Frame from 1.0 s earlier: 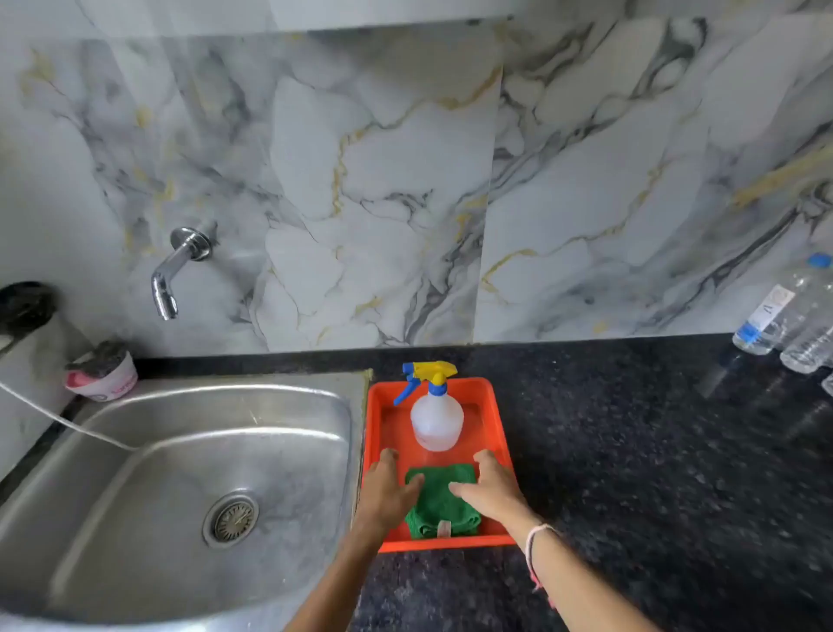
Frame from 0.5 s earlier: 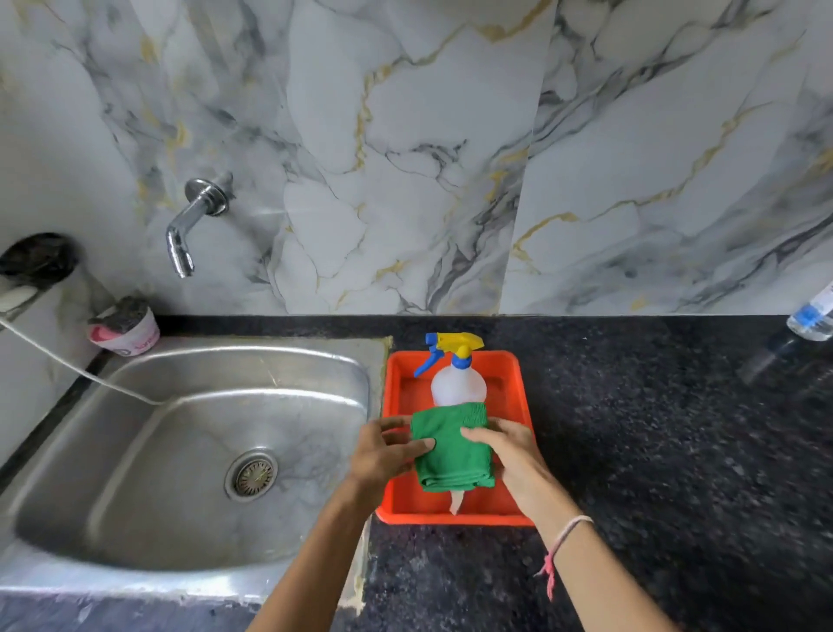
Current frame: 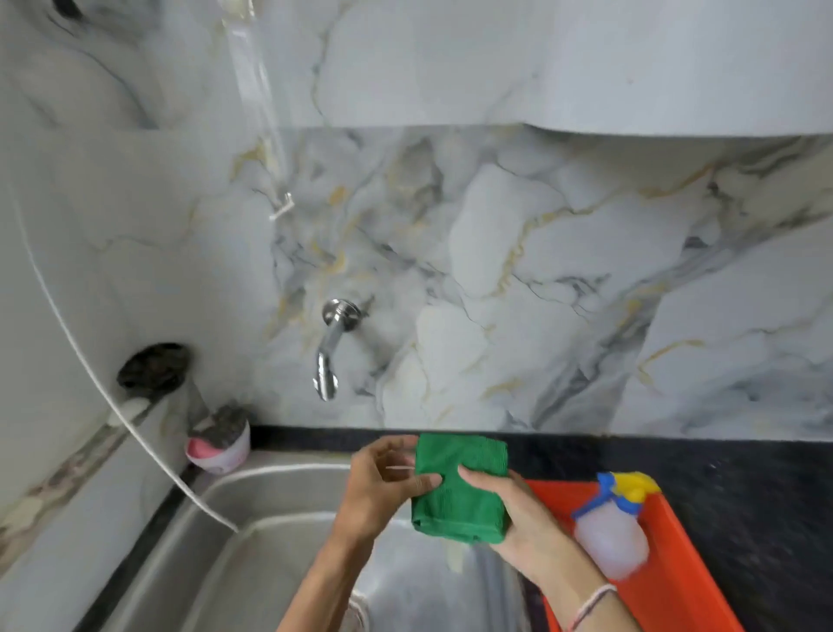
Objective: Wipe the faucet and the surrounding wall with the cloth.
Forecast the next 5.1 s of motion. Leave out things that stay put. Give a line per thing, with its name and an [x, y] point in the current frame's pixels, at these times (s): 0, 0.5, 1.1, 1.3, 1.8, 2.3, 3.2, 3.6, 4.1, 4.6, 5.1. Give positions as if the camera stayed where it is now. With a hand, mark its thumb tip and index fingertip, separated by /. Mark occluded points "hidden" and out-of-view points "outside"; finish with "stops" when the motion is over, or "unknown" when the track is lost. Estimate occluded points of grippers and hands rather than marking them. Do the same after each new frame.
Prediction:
green cloth: [461, 487] [372, 310] [331, 324] [364, 363] [313, 341] [352, 338] [295, 336] [304, 341] [316, 333] [320, 395] [351, 367]
left hand: [436, 486]/[421, 453] [295, 254]/[289, 219] [299, 257]/[292, 220] stops
right hand: [449, 477]/[444, 459] [378, 340]/[371, 302] [363, 337]/[341, 308] [378, 387]/[370, 343] [331, 348]/[319, 350] [360, 335]/[349, 327] [271, 348]/[297, 333] [300, 331]/[318, 312] [303, 356]/[317, 327] [317, 401]/[299, 386] [362, 344]/[340, 349]

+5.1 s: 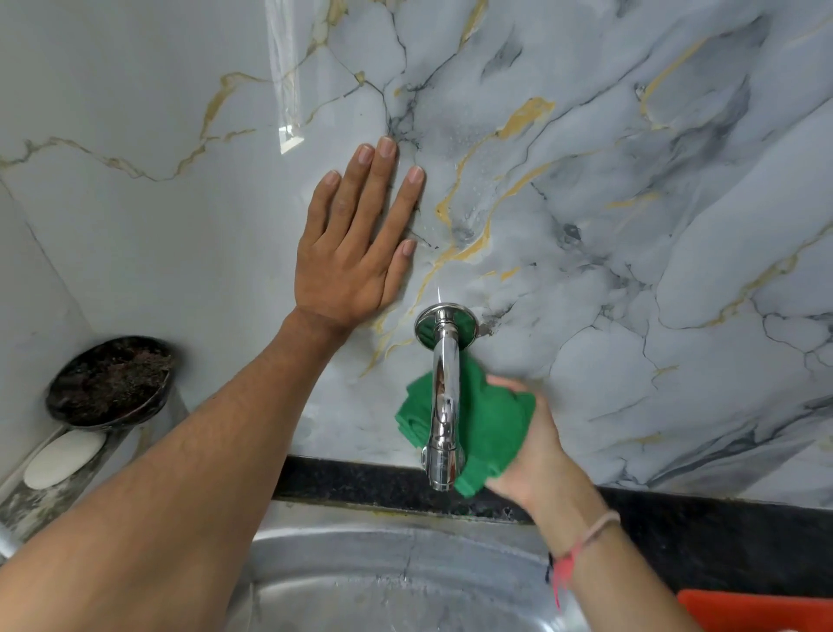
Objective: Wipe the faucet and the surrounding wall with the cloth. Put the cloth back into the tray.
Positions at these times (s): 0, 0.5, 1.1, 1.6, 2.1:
green cloth: [471, 424] [434, 435] outside outside outside
left hand: [399, 234]/[404, 163] [399, 234]/[402, 166] [401, 230]/[400, 159] outside outside
right hand: [480, 381]/[446, 387] [458, 371]/[407, 395] [533, 561]/[468, 583] outside outside

